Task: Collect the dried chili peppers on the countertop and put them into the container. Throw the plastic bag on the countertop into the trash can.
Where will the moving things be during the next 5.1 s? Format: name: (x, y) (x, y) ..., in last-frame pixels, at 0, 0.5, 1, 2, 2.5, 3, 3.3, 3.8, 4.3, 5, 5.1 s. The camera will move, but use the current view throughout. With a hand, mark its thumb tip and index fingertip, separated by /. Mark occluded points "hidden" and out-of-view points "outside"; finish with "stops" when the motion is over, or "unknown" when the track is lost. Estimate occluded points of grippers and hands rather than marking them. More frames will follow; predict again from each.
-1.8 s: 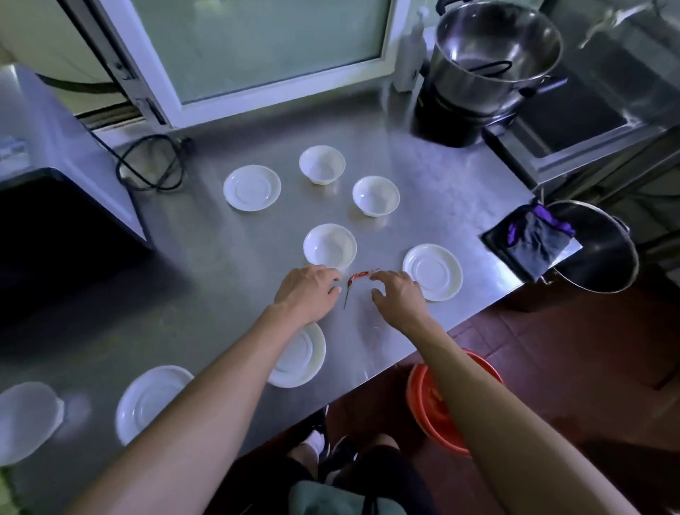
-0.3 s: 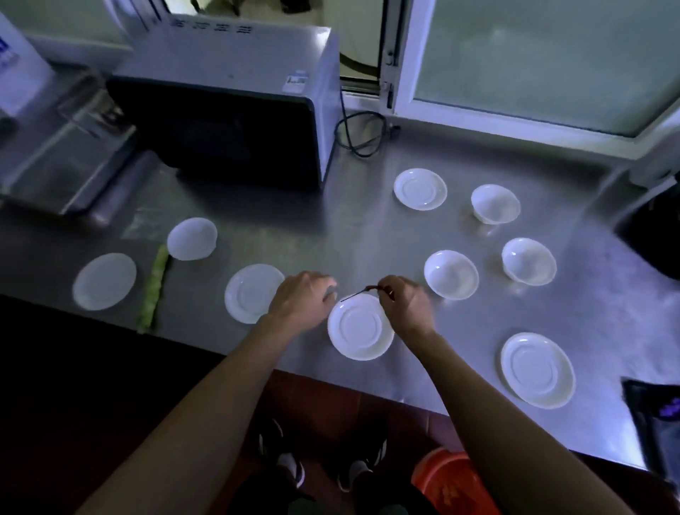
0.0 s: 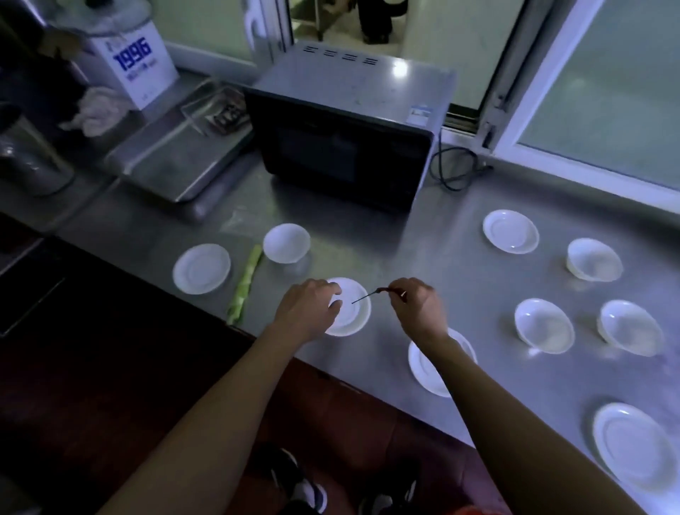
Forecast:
dried red chili pepper: (385, 290) (234, 242) (196, 200) (205, 135) (210, 115) (220, 113) (223, 115) (222, 117) (222, 117) hidden hidden
left hand: (338, 298)/(339, 290) (173, 269)/(181, 259) (132, 229)/(137, 230) (159, 145)/(168, 143) (171, 130)/(180, 131) (181, 124)/(189, 125) (183, 127)/(191, 129) (183, 128)/(193, 127) (206, 157)/(216, 156) (254, 232)/(268, 229) (257, 238)/(272, 235)
right hand: (393, 295)/(390, 293) (229, 244)/(226, 246) (187, 197)/(186, 196) (194, 128)/(196, 126) (202, 108)/(203, 108) (213, 105)/(212, 106) (215, 110)/(213, 110) (209, 120)/(215, 116) (229, 161)/(237, 158) (283, 254)/(293, 250) (290, 264)/(299, 260)

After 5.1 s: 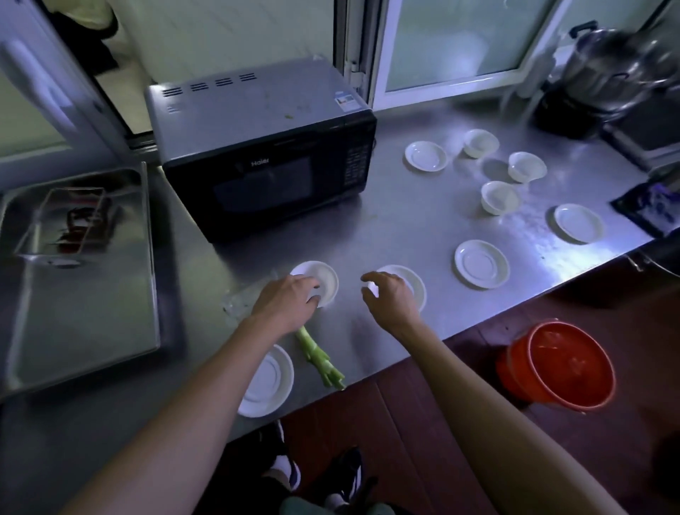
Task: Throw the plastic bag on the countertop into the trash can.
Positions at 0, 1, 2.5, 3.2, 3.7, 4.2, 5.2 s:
small clear plastic bag: (242, 302) (269, 290) (314, 253) (550, 335) (649, 353) outside outside
left hand: (318, 293)/(319, 282) (267, 306)/(256, 277) (308, 278)/(309, 228) (538, 354)/(538, 299) (614, 369)/(631, 319) (647, 349)/(659, 311) (660, 346)/(659, 309)
right hand: (366, 288)/(364, 280) (283, 269)/(278, 263) (354, 246)/(353, 234) (583, 342)/(574, 325) (674, 364)/(667, 348) outside (679, 335)/(679, 324)

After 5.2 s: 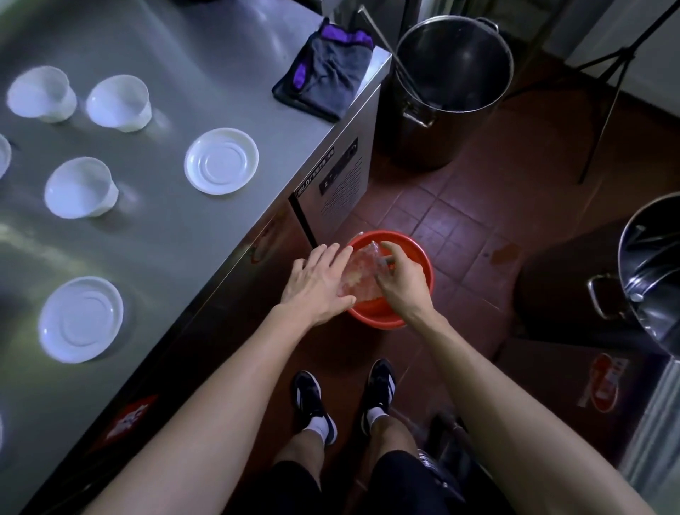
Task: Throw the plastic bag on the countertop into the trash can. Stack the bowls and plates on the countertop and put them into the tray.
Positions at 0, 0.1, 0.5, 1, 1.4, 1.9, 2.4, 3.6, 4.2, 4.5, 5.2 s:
small white bowl: (81, 188) (81, 188) (81, 188) (81, 188) (81, 188) (81, 188) (81, 188) (81, 188) (81, 188) (81, 188) (34, 213)
small white bowl: (119, 103) (119, 103) (119, 103) (119, 103) (119, 103) (119, 103) (119, 103) (119, 103) (119, 103) (119, 103) (67, 147)
left hand: (354, 295)/(345, 242) (348, 297)/(339, 248) (344, 306)/(339, 271) (333, 300)/(329, 272) (327, 303)/(324, 276) (333, 312)/(330, 280) (316, 289)/(310, 246) (92, 235)/(62, 198) (57, 193)/(18, 155) (107, 190)/(53, 143) (65, 218)/(3, 184)
right hand: (379, 261)/(381, 242) (380, 264)/(382, 246) (389, 280)/(394, 260) (373, 275)/(384, 261) (377, 283)/(387, 276) (381, 291)/(387, 282) (372, 255)/(374, 240) (151, 172)/(148, 152) (97, 141)/(89, 109) (106, 134)/(92, 87) (58, 175)/(40, 137)

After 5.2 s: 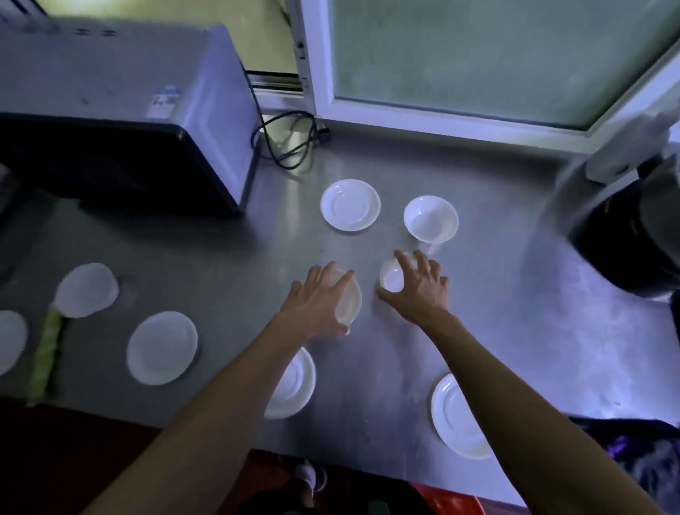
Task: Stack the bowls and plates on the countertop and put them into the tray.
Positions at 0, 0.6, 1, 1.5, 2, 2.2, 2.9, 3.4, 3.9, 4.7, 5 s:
small white bowl: (340, 298) (141, 355) outside outside outside outside outside outside outside outside outside
small white bowl: (402, 276) (205, 302) (22, 380) outside outside outside outside outside outside outside outside
left hand: (348, 330)/(350, 269) (162, 390)/(131, 324) outside outside outside outside outside outside outside outside outside
right hand: (377, 290)/(398, 253) (187, 335)/(191, 281) (7, 418)/outside outside outside outside outside outside outside outside outside

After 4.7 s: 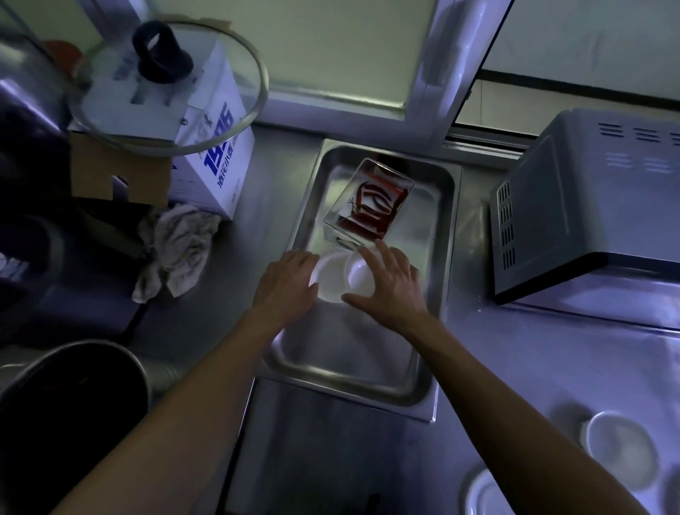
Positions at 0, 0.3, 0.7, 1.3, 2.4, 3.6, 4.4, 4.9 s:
clear plastic container of chilies: (370, 202) (370, 202) (370, 202) (370, 202) (360, 194) stops
small white bowl: (368, 275) (334, 274) (331, 277) (335, 276) stops
left hand: (312, 285)/(314, 261) (289, 282)/(292, 268) (290, 279)/(290, 264) (303, 261)/(306, 243) (332, 254)/(338, 224) (390, 343)/(397, 312) outside outside
right hand: (344, 297)/(363, 246) (313, 300)/(327, 248) (312, 298)/(321, 250) (321, 296)/(335, 256) (358, 261)/(363, 233) (438, 367)/(455, 333) outside outside

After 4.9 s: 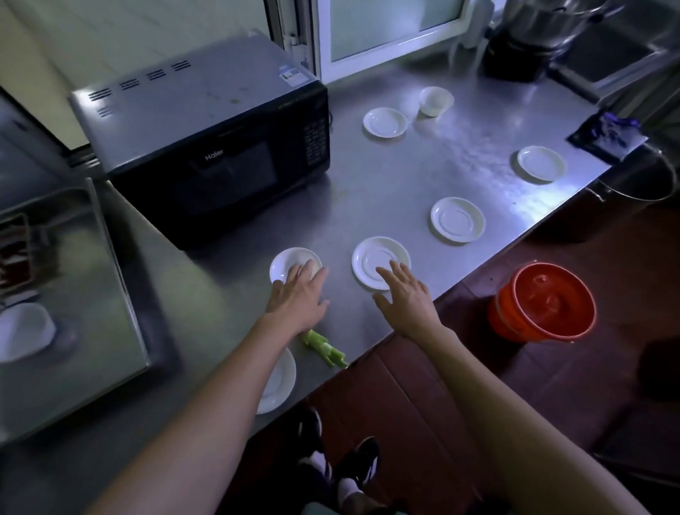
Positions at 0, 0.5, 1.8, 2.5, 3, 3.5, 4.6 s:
small white bowl: (294, 269) (294, 269) (475, 177) (432, 124) (426, 118) (423, 116) (383, 252)
small white bowl: (436, 101) (436, 101) (436, 101) (436, 101) (436, 101) (429, 103) (391, 197)
left hand: (327, 299)/(323, 266) (321, 291)/(306, 242) (490, 199)/(481, 157) (454, 136)/(429, 107) (447, 122)/(420, 101) (444, 120)/(417, 102) (420, 247)/(367, 230)
right hand: (376, 294)/(380, 268) (347, 256)/(347, 237) (514, 181)/(513, 165) (457, 121)/(454, 105) (438, 110)/(432, 90) (427, 115)/(418, 92) (400, 224)/(368, 187)

